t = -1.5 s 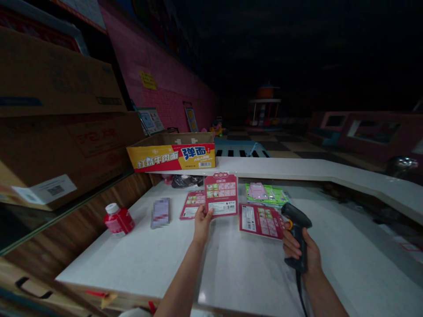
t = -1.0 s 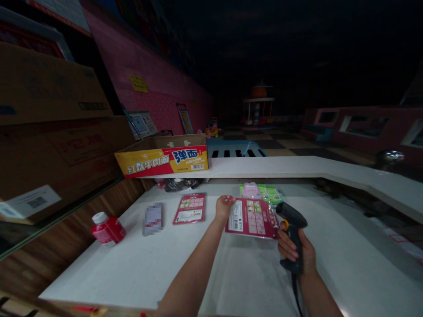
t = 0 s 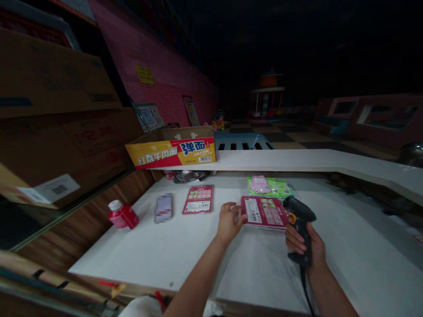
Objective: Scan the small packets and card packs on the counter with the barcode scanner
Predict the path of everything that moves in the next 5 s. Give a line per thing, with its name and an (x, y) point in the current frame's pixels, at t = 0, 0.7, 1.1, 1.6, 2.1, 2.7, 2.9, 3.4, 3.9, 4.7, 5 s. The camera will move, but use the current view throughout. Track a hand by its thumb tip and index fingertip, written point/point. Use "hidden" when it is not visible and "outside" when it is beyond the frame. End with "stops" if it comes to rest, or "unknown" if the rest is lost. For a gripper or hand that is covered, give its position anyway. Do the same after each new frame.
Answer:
black handheld barcode scanner: (301, 225) (301, 226) (300, 225) (300, 226) (299, 227) (295, 227) (287, 228) (265, 232) (271, 232) (302, 223) (304, 223)
pink card pack: (199, 199) (199, 199) (198, 202) (199, 202) (199, 201) (213, 188) (215, 191) (216, 191) (216, 191) (244, 199) (260, 210)
left hand: (244, 216)/(241, 207) (204, 211)/(184, 207) (198, 212)/(184, 210) (184, 213)/(182, 210) (190, 204)/(187, 207) (210, 207)/(208, 201) (213, 207)/(211, 202) (215, 207)/(214, 202) (214, 207)/(213, 202) (225, 193)/(220, 194) (242, 191)/(236, 195)
right hand: (306, 223)/(293, 223) (305, 226)/(292, 224) (303, 224)/(293, 224) (302, 225)/(293, 226) (302, 225)/(293, 225) (297, 225)/(288, 228) (283, 224)/(277, 228) (254, 234)/(256, 233) (262, 231)/(265, 234) (307, 221)/(293, 221) (311, 223)/(294, 223)

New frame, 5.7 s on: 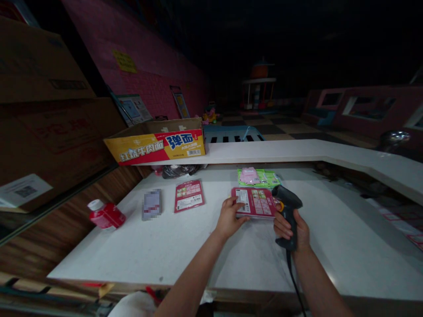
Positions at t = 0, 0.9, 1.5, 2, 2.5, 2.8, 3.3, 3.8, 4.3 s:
black handheld barcode scanner: (288, 212) (285, 215) (285, 215) (285, 215) (286, 215) (285, 215) (269, 219) (252, 226) (259, 222)
pink card pack: (189, 195) (189, 195) (191, 199) (190, 199) (188, 199) (195, 187) (201, 186) stops
left hand: (251, 220)/(247, 205) (195, 207)/(180, 208) (178, 207)/(175, 207) (178, 209)/(174, 209) (181, 200)/(180, 200) (196, 201)/(194, 196) (200, 200)/(198, 197) stops
right hand: (294, 209)/(280, 212) (288, 214)/(277, 213) (288, 213)/(277, 214) (288, 214)/(279, 214) (288, 213)/(278, 214) (287, 213)/(276, 214) (266, 214)/(262, 220) (240, 226)/(244, 227) (250, 221)/(253, 225)

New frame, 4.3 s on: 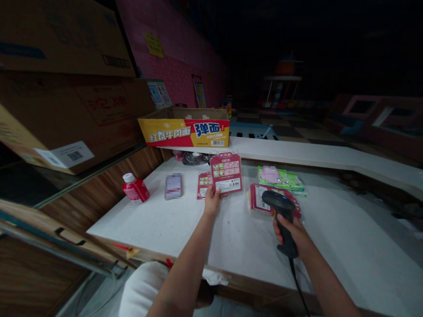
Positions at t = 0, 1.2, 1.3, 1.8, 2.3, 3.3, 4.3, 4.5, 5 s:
black handheld barcode scanner: (283, 217) (319, 215) (319, 214) (319, 213) (317, 214) (314, 217) (276, 222) (275, 224) (280, 224)
pink card pack: (227, 173) (266, 189) (270, 193) (281, 198) (282, 198) (279, 200) stops
pink card pack: (205, 184) (205, 184) (205, 184) (205, 184) (205, 184) (212, 187) (220, 177) stops
left hand: (221, 187)/(219, 185) (246, 172)/(243, 177) (252, 173)/(248, 179) (261, 202)/(259, 192) (261, 204)/(257, 193) (209, 198)/(197, 190) (214, 189)/(213, 189) stops
right hand: (275, 215)/(275, 219) (329, 215)/(310, 211) (328, 214)/(310, 211) (327, 214)/(311, 210) (325, 213)/(309, 211) (320, 216)/(306, 213) (267, 219)/(266, 217) (265, 223)/(265, 223) (272, 222)/(270, 221)

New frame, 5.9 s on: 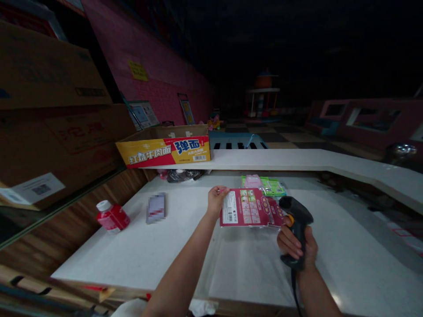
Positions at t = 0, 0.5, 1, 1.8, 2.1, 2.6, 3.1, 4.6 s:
black handheld barcode scanner: (297, 225) (296, 224) (291, 225) (282, 227) (281, 229) (266, 231) (256, 231) (274, 227)
pink card pack: (245, 207) (257, 208) (257, 208) (253, 208) (251, 212) (204, 185) (205, 187) (196, 200)
left hand: (231, 189)/(226, 190) (242, 201)/(240, 193) (253, 223)/(248, 209) (238, 208)/(229, 199) (240, 213)/(235, 210) (212, 203)/(207, 199) (213, 204)/(209, 199) (206, 210)/(204, 202)
right hand: (307, 229)/(291, 224) (304, 224)/(288, 221) (297, 222)/(283, 223) (287, 221)/(273, 222) (286, 224)/(272, 225) (265, 227)/(257, 230) (246, 232)/(248, 232) (278, 223)/(266, 225)

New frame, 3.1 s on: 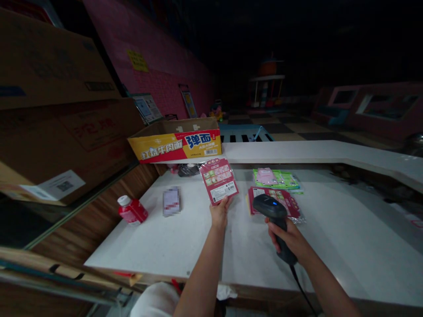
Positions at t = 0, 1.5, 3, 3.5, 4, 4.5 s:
black handheld barcode scanner: (276, 222) (292, 218) (299, 215) (300, 223) (290, 221) (280, 221)
pink card pack: (278, 199) (278, 199) (278, 197) (278, 200) (229, 181) (231, 183)
pink card pack: (219, 180) (209, 192) stops
left hand: (228, 197)/(222, 192) (219, 202)/(216, 195) (252, 193)/(248, 193) (247, 205)/(246, 202) (237, 200)/(232, 193) (240, 201)/(235, 194)
right hand: (267, 223)/(267, 223) (297, 214)/(284, 216) (305, 211)/(291, 211) (312, 224)/(295, 224) (293, 218)/(279, 220) (270, 222)/(272, 224)

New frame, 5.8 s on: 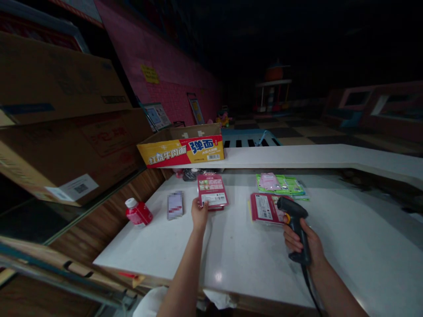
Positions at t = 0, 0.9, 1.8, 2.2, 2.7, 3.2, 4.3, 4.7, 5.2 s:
black handheld barcode scanner: (295, 225) (298, 224) (300, 223) (302, 227) (298, 227) (279, 221) (290, 227) (299, 230) (302, 231)
pink card pack: (270, 209) (270, 209) (279, 205) (280, 211) (243, 188) (225, 189) (227, 190) (225, 198) (207, 203)
left hand: (207, 200)/(203, 198) (212, 211)/(212, 205) (255, 203)/(249, 201) (252, 206)/(247, 206) (239, 205)/(235, 200) (233, 204)/(230, 199) (235, 205)/(232, 200) (228, 205)/(225, 202) (203, 208)/(203, 216)
right hand: (299, 219)/(287, 223) (303, 219)/(291, 223) (304, 217)/(291, 220) (308, 223)/(291, 224) (304, 221)/(287, 223) (274, 220)/(272, 217) (283, 222)/(280, 225) (297, 224)/(289, 226) (300, 225)/(292, 227)

